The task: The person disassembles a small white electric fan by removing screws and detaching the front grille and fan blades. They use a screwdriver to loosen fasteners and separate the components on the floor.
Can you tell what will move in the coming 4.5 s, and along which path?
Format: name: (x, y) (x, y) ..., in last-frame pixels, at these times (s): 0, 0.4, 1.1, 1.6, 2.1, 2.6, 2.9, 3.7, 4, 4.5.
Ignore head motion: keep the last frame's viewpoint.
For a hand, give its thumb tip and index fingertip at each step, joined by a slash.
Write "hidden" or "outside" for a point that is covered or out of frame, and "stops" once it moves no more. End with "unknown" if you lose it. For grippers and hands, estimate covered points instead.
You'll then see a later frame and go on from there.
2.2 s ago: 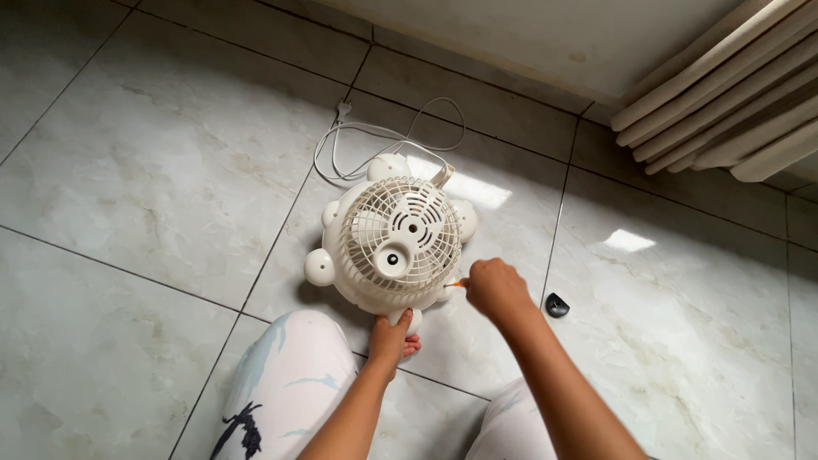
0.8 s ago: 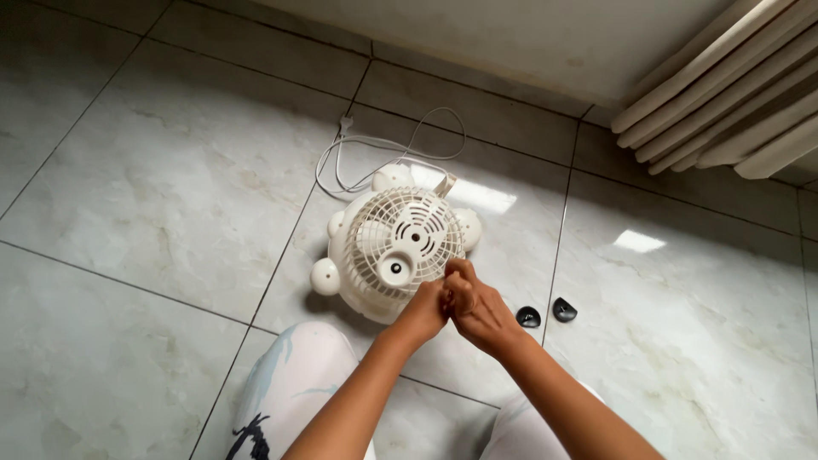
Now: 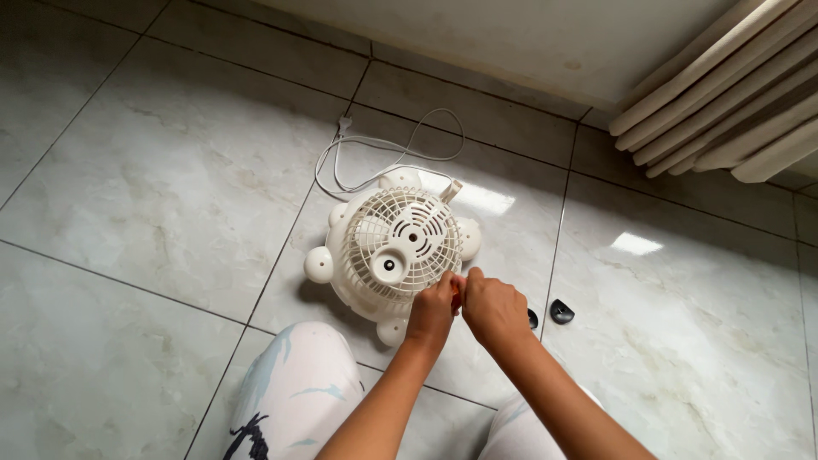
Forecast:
left hand: (457, 295)/(459, 289) (446, 299)/(452, 292) (447, 299)/(445, 302) (445, 314)/(460, 309) (439, 300)/(448, 294) (452, 300)/(449, 297) (454, 300)/(449, 291) (456, 305)/(463, 284) (449, 297)/(449, 293) (433, 312)/(433, 321)
right hand: (463, 286)/(475, 291) (459, 298)/(458, 289) (453, 305)/(456, 300) (455, 305)/(467, 294) (451, 302)/(443, 291) (453, 293)/(458, 282) (460, 290)/(461, 293) (470, 294)/(466, 292) (450, 287)/(459, 277) (471, 287)/(450, 275)

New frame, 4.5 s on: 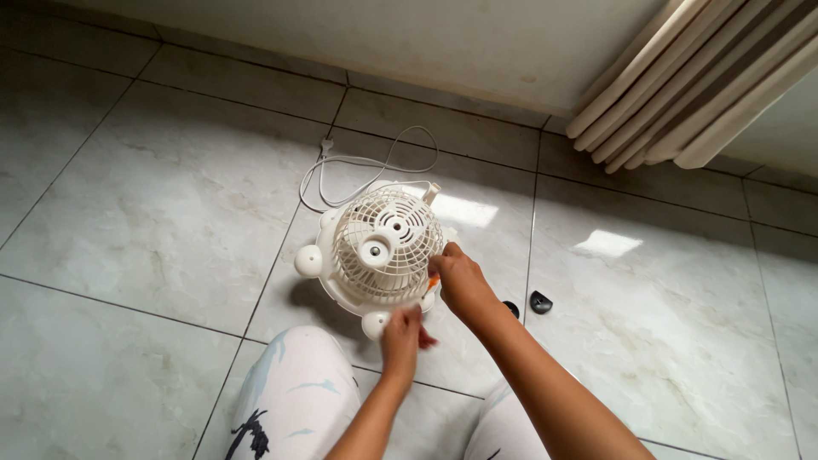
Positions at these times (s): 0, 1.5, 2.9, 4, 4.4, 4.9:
white bear-shaped electric fan: (381, 252) (433, 222) (361, 210) (368, 232) (367, 230) (400, 268)
orange screwdriver: (433, 281) (430, 320) (430, 320) (476, 247) (461, 236) (456, 303)
left hand: (419, 309)/(421, 318) (415, 273)/(429, 250) (308, 226)/(300, 230) (428, 293)/(410, 293) (416, 260)/(405, 267) (419, 334)/(413, 335)
right hand: (451, 280)/(431, 271) (394, 254)/(374, 248) (557, 311)/(550, 305) (490, 257)/(498, 250) (474, 256)/(476, 247) (468, 314)/(468, 305)

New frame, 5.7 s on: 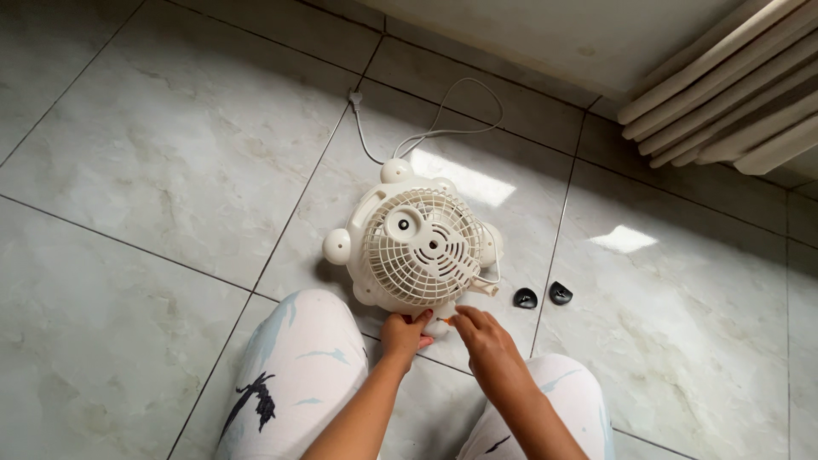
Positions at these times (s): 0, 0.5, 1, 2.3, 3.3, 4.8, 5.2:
white bear-shaped electric fan: (418, 248) (408, 245) (399, 268) stops
orange screwdriver: (450, 321) (440, 320) hidden hidden hidden hidden (462, 335)
left hand: (430, 311)/(423, 317) (433, 311)/(425, 318) (432, 335)/(421, 332) (441, 338)/(440, 339) (449, 325)/(447, 323) (456, 322)/(460, 318) (468, 331)/(463, 323)
right hand: (480, 343)/(452, 320) (462, 339)/(460, 334) (436, 336)/(422, 308) (445, 326)/(459, 334) (453, 332)/(446, 320) (469, 331)/(458, 320) (469, 314)/(478, 318)

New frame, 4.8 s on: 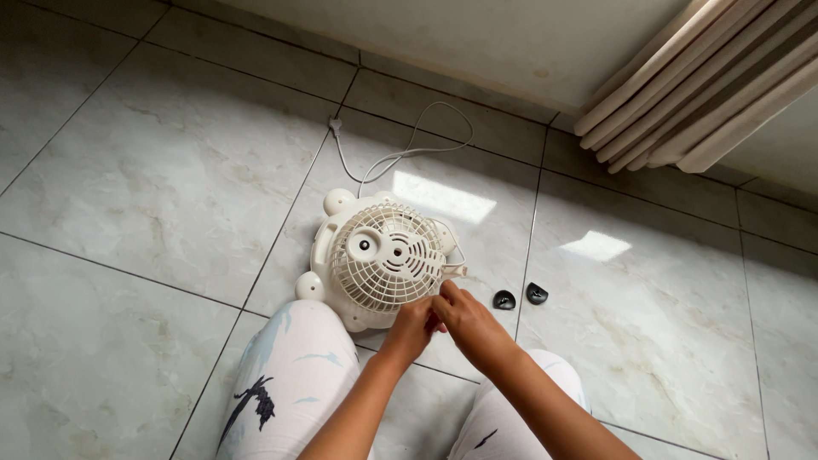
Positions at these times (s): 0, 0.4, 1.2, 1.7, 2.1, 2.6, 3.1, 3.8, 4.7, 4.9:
white bear-shaped electric fan: (382, 261) (382, 261) (382, 261) (382, 261) (382, 261) (382, 261) (383, 256) (396, 214) (448, 189) (419, 192)
orange screwdriver: hidden (443, 323) (443, 313) (439, 312) (441, 305) (439, 305) (477, 300) (445, 319) stops
left hand: (439, 317)/(443, 313) (450, 324)/(445, 316) (440, 315)/(443, 302) (442, 314)/(438, 306) (442, 310)/(436, 304) (432, 306)/(437, 298) (372, 313)/(367, 318) (378, 256)/(365, 251) (418, 237)/(394, 224) (373, 235)/(368, 231)
right hand: (450, 321)/(440, 311) (450, 306)/(458, 309) (446, 310)/(449, 302) (441, 300)/(458, 307) (442, 309)/(440, 291) (453, 307)/(430, 300) (494, 290)/(487, 285) (438, 274)/(427, 273) (407, 305)/(395, 303) (515, 295)/(511, 290)

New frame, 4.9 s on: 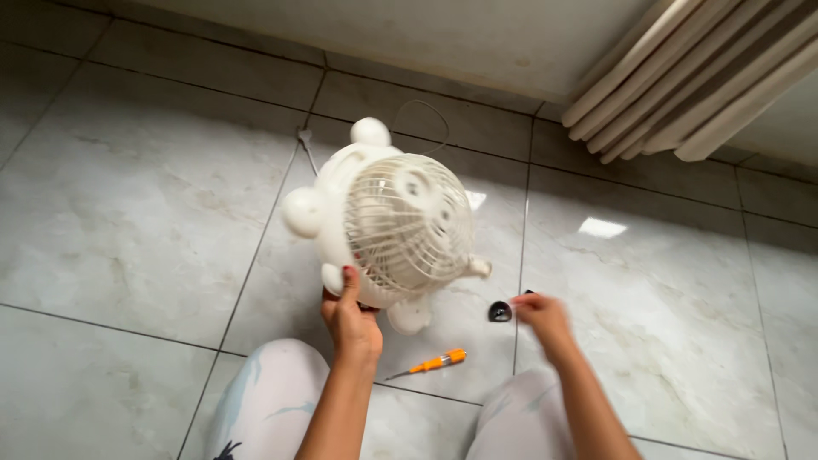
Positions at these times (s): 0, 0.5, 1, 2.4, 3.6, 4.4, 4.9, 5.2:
white bear-shaped electric fan: (389, 227) (391, 254) (369, 235) (417, 264) (400, 302) (414, 296) stops
orange screwdriver: (433, 364) (433, 364) (433, 364) (415, 375) (435, 313) (437, 344) (500, 291) (464, 297)
small metal screw: (511, 303) (543, 308) hidden hidden hidden hidden hidden hidden
left hand: (347, 271)/(344, 262) (345, 297)/(361, 286) (338, 275)/(326, 270) (377, 244)/(351, 213) (420, 307)/(416, 269) (414, 272)/(423, 256) stops
right hand: (514, 310)/(510, 304) (561, 312)/(550, 301) (431, 338)/(433, 294) (428, 375)/(444, 350) (462, 292)/(461, 281) (454, 341)/(460, 331) (523, 280)/(514, 264) (495, 276)/(478, 258)

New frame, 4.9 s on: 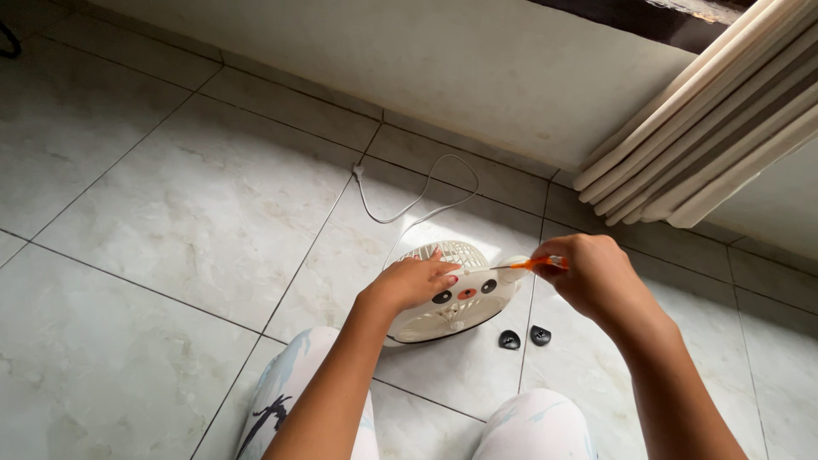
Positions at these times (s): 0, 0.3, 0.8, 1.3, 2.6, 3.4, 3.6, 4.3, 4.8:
white bear-shaped electric fan: (450, 294) (447, 294) (446, 298) (448, 299) (450, 299) (409, 302) (406, 306) (412, 317) (412, 322)
orange screwdriver: (529, 264) (506, 262) (485, 290) (489, 280) (546, 274) (477, 243) (462, 251) (487, 273) hidden
left hand: (453, 279)/(458, 265) (451, 275)/(459, 266) (461, 280)/(463, 259) (455, 282)/(466, 280) (453, 278)/(471, 276) (377, 256)/(389, 262) (369, 259)/(382, 267) (377, 266)/(390, 272) (387, 273)/(397, 278)
right hand: (543, 272)/(536, 263) (522, 266)/(510, 253) (491, 298)/(493, 294) (501, 282)/(494, 277) (553, 274)/(550, 270) (501, 242)/(485, 246) (479, 249)/(470, 247) (502, 272)/(494, 276) (497, 303)/(499, 304)

